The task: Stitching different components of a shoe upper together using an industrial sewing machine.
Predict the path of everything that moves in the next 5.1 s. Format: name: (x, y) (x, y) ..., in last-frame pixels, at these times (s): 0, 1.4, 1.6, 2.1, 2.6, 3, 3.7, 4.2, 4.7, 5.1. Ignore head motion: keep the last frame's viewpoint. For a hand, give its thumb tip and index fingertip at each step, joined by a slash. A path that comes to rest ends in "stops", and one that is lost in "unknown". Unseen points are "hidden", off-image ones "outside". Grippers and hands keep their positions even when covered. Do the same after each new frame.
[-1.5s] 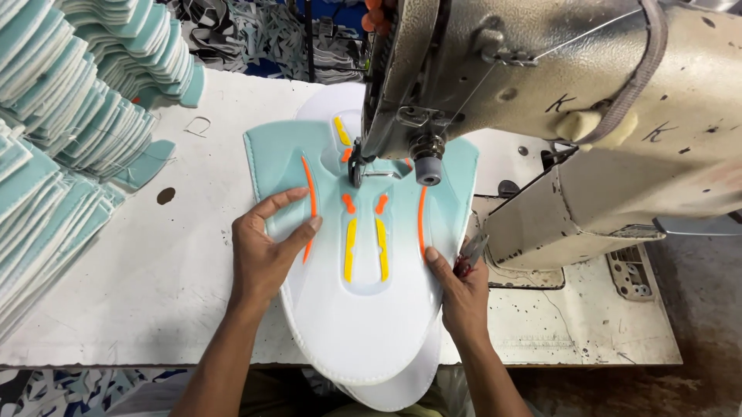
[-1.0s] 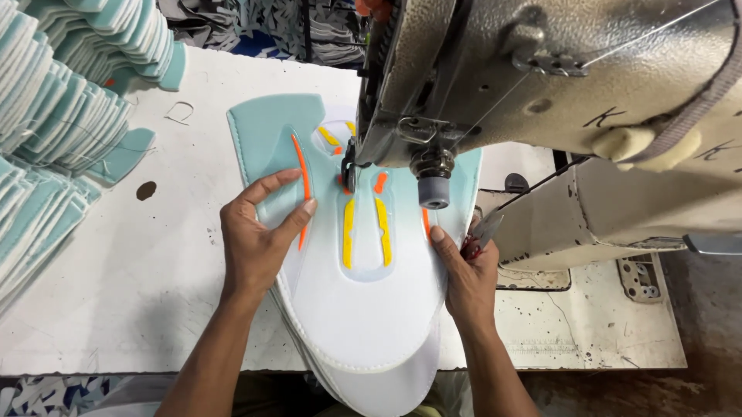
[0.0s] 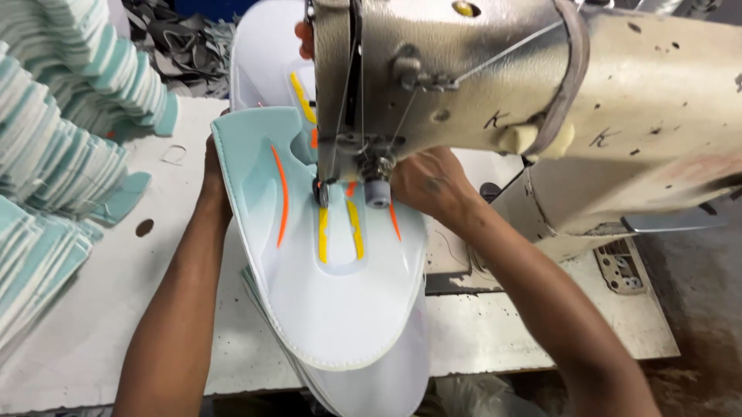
red-handled thread snips: hidden (443, 219) (439, 210) (440, 198) (444, 232) (416, 301) (444, 280) (464, 264) (450, 267) (449, 237)
mint and white shoe upper: (341, 229) (343, 232) (343, 222) (345, 209) (346, 212) (359, 222) (368, 221) (352, 252) (342, 233) (343, 213)
left hand: (234, 120)/(256, 114) (319, 287)/(302, 248) (319, 274)/(302, 237) (319, 252)/(303, 215) (309, 232)/(307, 190) (280, 235)/(203, 198) (329, 258)/(315, 218) (296, 250)/(267, 197) (289, 254)/(265, 211) (292, 225)/(265, 184)
right hand: (387, 174)/(389, 165) (407, 232)/(408, 205) (405, 222)/(406, 198) (410, 207)/(411, 196) (406, 239)/(407, 223) (384, 291)/(382, 278) (438, 191)/(438, 180) (432, 275)/(433, 258) (417, 269)/(418, 251) (418, 237)/(419, 220)

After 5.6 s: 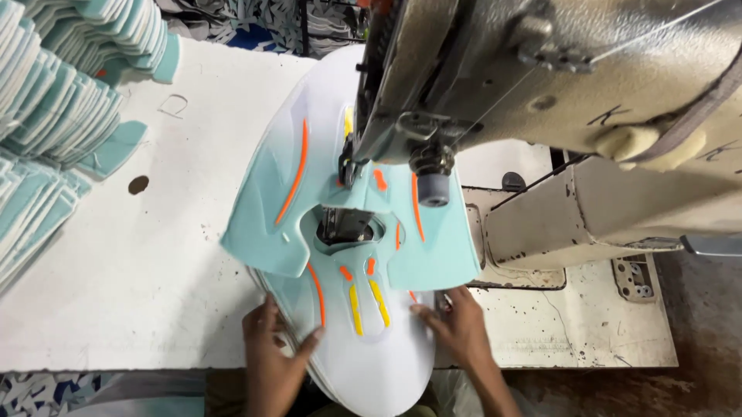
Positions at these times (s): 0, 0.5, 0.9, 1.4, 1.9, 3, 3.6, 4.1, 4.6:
red-handled thread snips: (442, 303) (445, 309) (524, 369) (484, 278) (464, 255) hidden hidden hidden (470, 215)
mint and white shoe upper: (342, 151) (342, 151) (342, 151) (342, 151) (342, 151) (311, 43) outside outside hidden
mint and white shoe upper: (368, 307) (375, 317) (394, 379) (363, 265) (351, 233) (348, 195) (348, 195) (348, 195) (361, 213)
left hand: (309, 326)/(270, 292) (329, 347)/(322, 316) (296, 362)/(295, 340) (304, 232)/(295, 201) (301, 201)/(296, 172) (242, 84)/(259, 73) (291, 42)/(281, 4) (274, 45)/(242, 24) (326, 262)/(311, 212)
right hand: (425, 305)/(442, 288) (415, 317)/(443, 289) (468, 360)/(466, 336) (434, 273)/(434, 259) (415, 246)/(413, 245) (422, 153)/(429, 138) (417, 130)/(400, 113) (412, 130)/(408, 114) (429, 224)/(435, 192)

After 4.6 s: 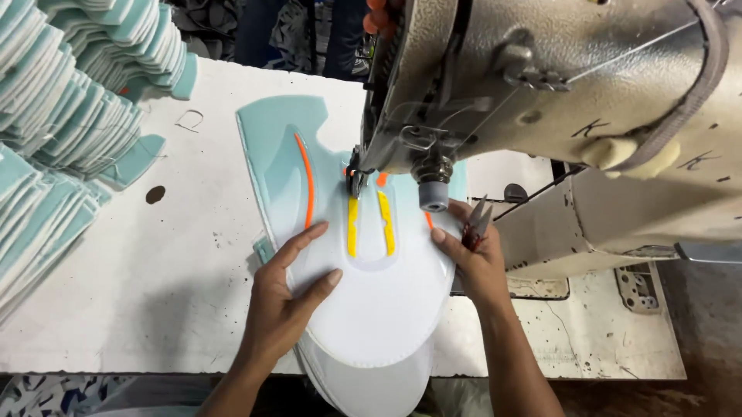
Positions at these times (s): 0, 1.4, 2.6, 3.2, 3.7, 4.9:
red-handled thread snips: (475, 226) (466, 181) hidden (485, 201) (471, 248) (436, 324)
mint and white shoe upper: (370, 226) (371, 186) (395, 193) (379, 214) (363, 212) (348, 164)
left hand: (340, 273)/(325, 225) (340, 201)/(330, 159) (355, 235)/(337, 195) (318, 209)/(291, 147) (300, 223)/(284, 177) (319, 344)/(280, 306)
right hand: (437, 235)/(442, 204) (433, 184)/(430, 173) (475, 231)/(471, 219) (449, 216)/(455, 206) (438, 247)/(438, 235) (415, 323)/(430, 297)

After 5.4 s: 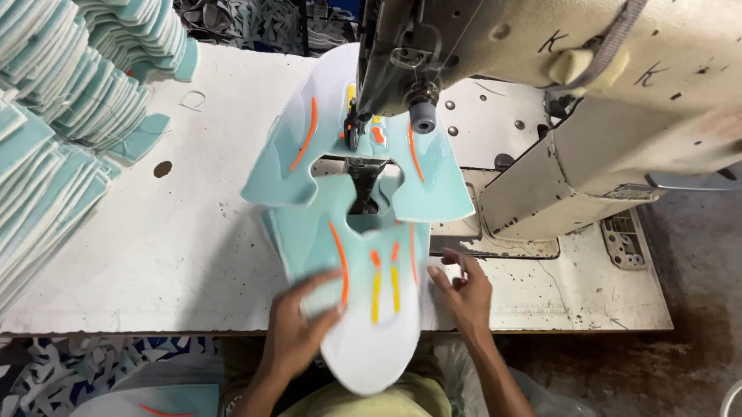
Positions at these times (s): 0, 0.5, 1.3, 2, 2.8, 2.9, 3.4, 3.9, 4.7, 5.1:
red-handled thread snips: (459, 278) (473, 244) (467, 200) (465, 171) hidden hidden hidden (480, 160) (466, 136) (468, 133)
mint and white shoe upper: (344, 118) (344, 118) (344, 118) (344, 118) (317, 5) outside outside hidden hidden hidden
mint and white shoe upper: (386, 290) (366, 214) (371, 179) (373, 160) (355, 158) (355, 158) (355, 158) (372, 167) (368, 150) (371, 143)
left hand: (340, 313)/(339, 279) (306, 197)/(302, 175) (324, 169)/(316, 153) (324, 147)/(312, 129) (253, 55)/(273, 52) (251, 39)/(275, 38) (271, 29)/(260, 10) (341, 208)/(323, 161) (345, 172)/(329, 136) (348, 156)/(335, 120)
right hand: (428, 271)/(440, 257) (440, 252)/(450, 245) (433, 194)/(428, 198) (432, 168)/(425, 174) (416, 111)/(425, 103) (409, 100)/(412, 94) (413, 81)/(418, 78) (451, 169)/(452, 139) (432, 145)/(435, 124) (434, 140)/(438, 125)

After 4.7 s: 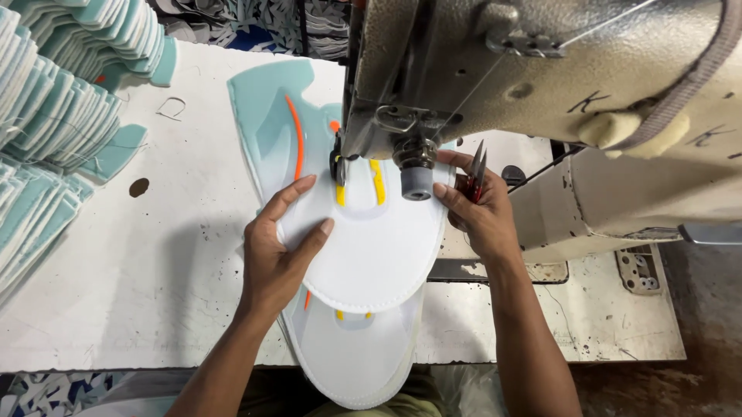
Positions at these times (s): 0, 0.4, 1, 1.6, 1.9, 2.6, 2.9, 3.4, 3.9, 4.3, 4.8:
red-handled thread snips: (474, 176) (477, 170) (426, 276) hidden hidden (477, 250) (477, 230) (473, 188) (439, 295) (442, 304) (457, 405)
mint and white shoe upper: (361, 188) (365, 176) (373, 176) (383, 167) (389, 167) (362, 212) (362, 196) (360, 178) (332, 143) stops
mint and white shoe upper: (355, 342) (355, 342) (355, 342) (355, 342) (355, 342) (355, 342) (355, 342) (355, 342) (355, 342) (351, 361) outside
left hand: (330, 225)/(313, 178) (334, 204)/(320, 158) (287, 182)/(216, 127) (348, 220)/(324, 175) (342, 204)/(332, 157) (296, 221)/(283, 174) (296, 203)/(278, 156) (298, 175)/(276, 128) (274, 305)/(258, 284) (313, 320)/(279, 281) (311, 361)/(277, 304)
right hand: (434, 187)/(439, 158) (437, 178)/(442, 157) (389, 269)/(390, 251) (481, 202)/(470, 192) (454, 117)/(452, 104) (440, 251)/(440, 231) (439, 228)/(438, 210) (442, 191)/(444, 180) (422, 298)/(437, 282) (409, 310)/(438, 275) (421, 396)/(415, 378)

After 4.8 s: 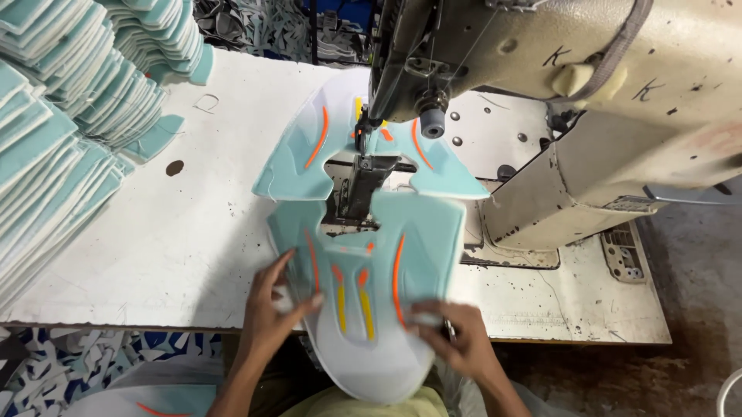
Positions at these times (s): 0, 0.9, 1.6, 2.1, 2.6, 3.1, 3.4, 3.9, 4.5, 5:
red-handled thread snips: (450, 331) (464, 208) (462, 165) (460, 158) (472, 161) (484, 164) (492, 165) (469, 182) (465, 179) (465, 163)
mint and white shoe upper: (350, 120) (350, 120) (350, 120) (350, 120) (327, 24) (330, 12) hidden hidden hidden hidden
mint and white shoe upper: (362, 306) (355, 177) (368, 121) (381, 115) (381, 115) (381, 115) (381, 115) (383, 169) (383, 176) (383, 152)
left hand: (319, 304)/(290, 254) (319, 193)/(311, 167) (324, 159)/(314, 137) (273, 151)/(243, 128) (260, 64)/(280, 62) (267, 41)/(227, 26) (325, 206)/(299, 155) (351, 221)/(338, 185) (352, 223)/(337, 188) (352, 207)/(337, 172)
right hand: (419, 327)/(413, 311) (420, 211)/(425, 192) (422, 170)/(426, 153) (446, 168)/(449, 153) (409, 116)/(412, 118) (419, 90)/(426, 73) (468, 173)/(466, 146) (434, 192)/(433, 171) (432, 187)/(427, 173) (430, 173)/(430, 160)

